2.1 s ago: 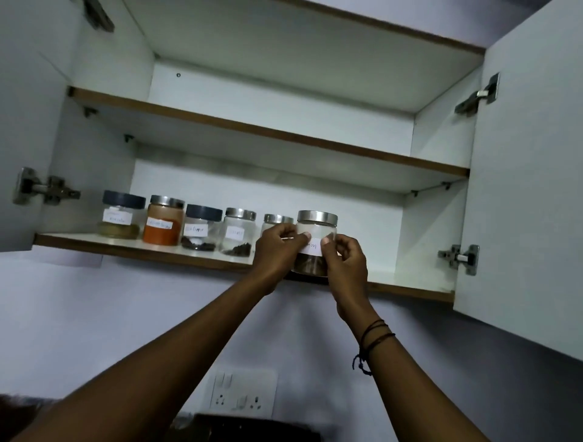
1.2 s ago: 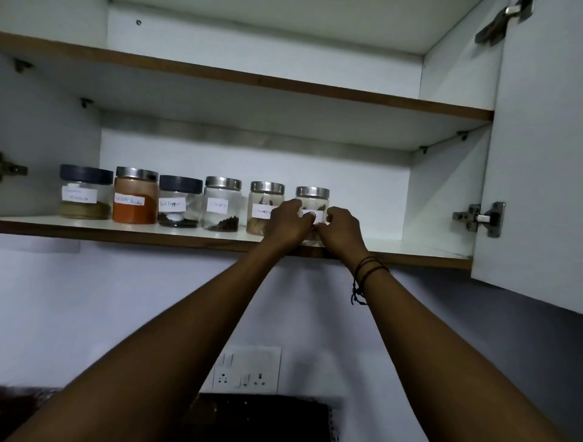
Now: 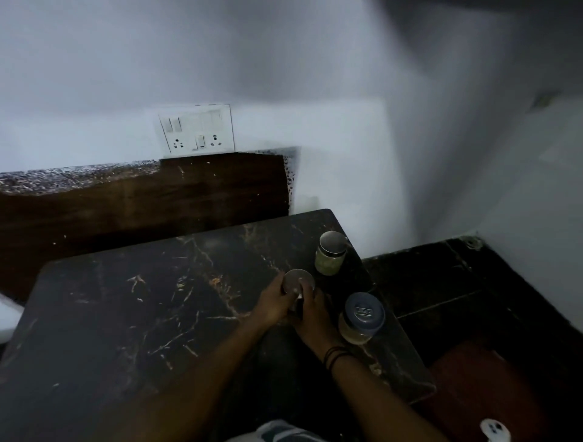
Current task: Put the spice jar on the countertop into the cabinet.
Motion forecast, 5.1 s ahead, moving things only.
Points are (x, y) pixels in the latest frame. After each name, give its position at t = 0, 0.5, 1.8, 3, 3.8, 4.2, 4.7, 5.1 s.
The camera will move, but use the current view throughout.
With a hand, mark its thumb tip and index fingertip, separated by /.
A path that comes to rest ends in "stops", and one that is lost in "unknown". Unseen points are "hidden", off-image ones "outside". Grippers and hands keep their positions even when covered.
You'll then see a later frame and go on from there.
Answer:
steel-lidded jar of black pepper: (298, 290) (300, 282) outside outside hidden hidden hidden hidden
gray-lidded jar of tan powder: (361, 319) (361, 319) (361, 319) (361, 319) (361, 319) (377, 317) (374, 305) (346, 307)
left hand: (296, 290)/(285, 273) (287, 264)/(292, 267) outside outside (352, 284)/(357, 269) (355, 316)/(358, 295) (334, 280)/(335, 293) (333, 280)/(335, 282)
right hand: (286, 307)/(302, 278) (313, 274)/(316, 255) outside outside (352, 295)/(355, 289) (350, 333)/(362, 303) (375, 295)/(384, 266) (357, 286)/(332, 279)

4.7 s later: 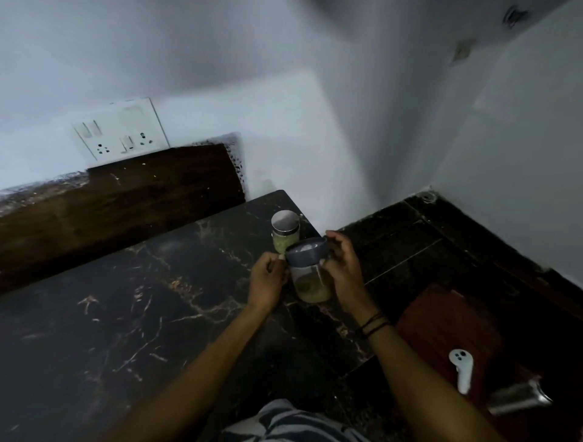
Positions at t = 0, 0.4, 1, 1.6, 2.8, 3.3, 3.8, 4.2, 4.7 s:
gray-lidded jar of tan powder: (310, 271) (286, 277) (229, 168) outside outside outside stops
steel-lidded jar of green spice: (285, 231) (285, 231) (285, 231) (285, 231) (285, 231) (285, 231) (285, 231) (285, 229) (267, 215)
left hand: (282, 256)/(286, 268) (274, 255)/(283, 257) (225, 142)/(232, 150) outside outside (242, 33)/(243, 11) (268, 205)/(272, 200) (283, 229)/(273, 223) (254, 199)/(261, 204)
right hand: (322, 261)/(327, 232) (304, 257)/(280, 256) (257, 172)/(247, 155) outside outside (241, 55)/(237, 42) (269, 214)/(271, 205) (274, 237)/(288, 222) (279, 206)/(278, 192)

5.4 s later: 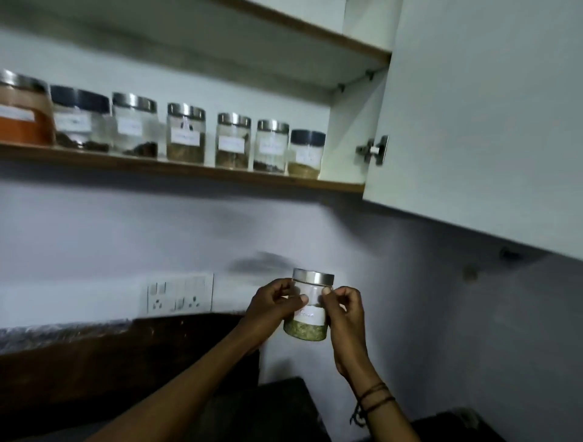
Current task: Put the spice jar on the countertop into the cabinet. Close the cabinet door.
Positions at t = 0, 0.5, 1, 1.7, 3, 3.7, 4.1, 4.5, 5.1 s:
steel-lidded jar of green spice: (309, 305) (348, 156) (355, 141) (339, 143) (371, 129) hidden hidden hidden hidden
wooden cabinet door with white inner face: (483, 114) (483, 114) (483, 114) (483, 114) outside outside outside (261, 8) (269, 2)
left hand: (305, 298)/(302, 286) (345, 157)/(328, 146) (343, 154)/(340, 138) (338, 169)/(337, 174) outside outside (188, 52)/(180, 10) (172, 69)/(169, 37) (138, 67)/(141, 43)
right hand: (324, 291)/(328, 297) (340, 183)/(366, 150) (345, 158)/(364, 142) (345, 170)/(342, 164) outside (380, 1)/outside (195, 109)/(203, 43) (192, 122)/(193, 73) (145, 94)/(146, 54)

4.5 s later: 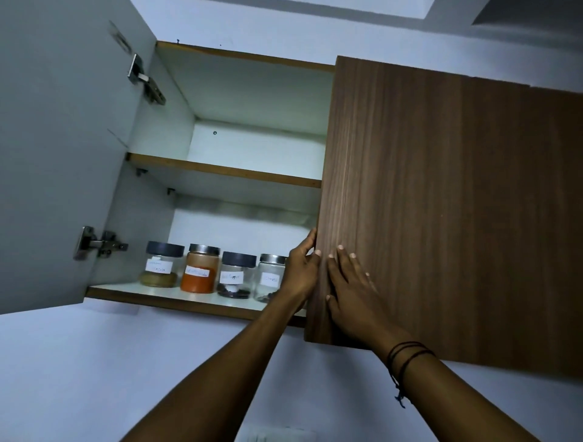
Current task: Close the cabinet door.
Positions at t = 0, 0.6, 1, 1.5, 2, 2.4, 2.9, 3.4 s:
wooden cabinet door with white inner face: (59, 150) (59, 150) (59, 150) outside outside outside (218, 164) (213, 180)
left hand: (317, 250)/(316, 226) (298, 255)/(300, 236) (41, 171)/(67, 144) outside unknown
right hand: (329, 290)/(332, 251) (301, 274)/(303, 243) (36, 194)/(33, 162) outside outside outside (305, 281)/(301, 239) (303, 286)/(312, 247)

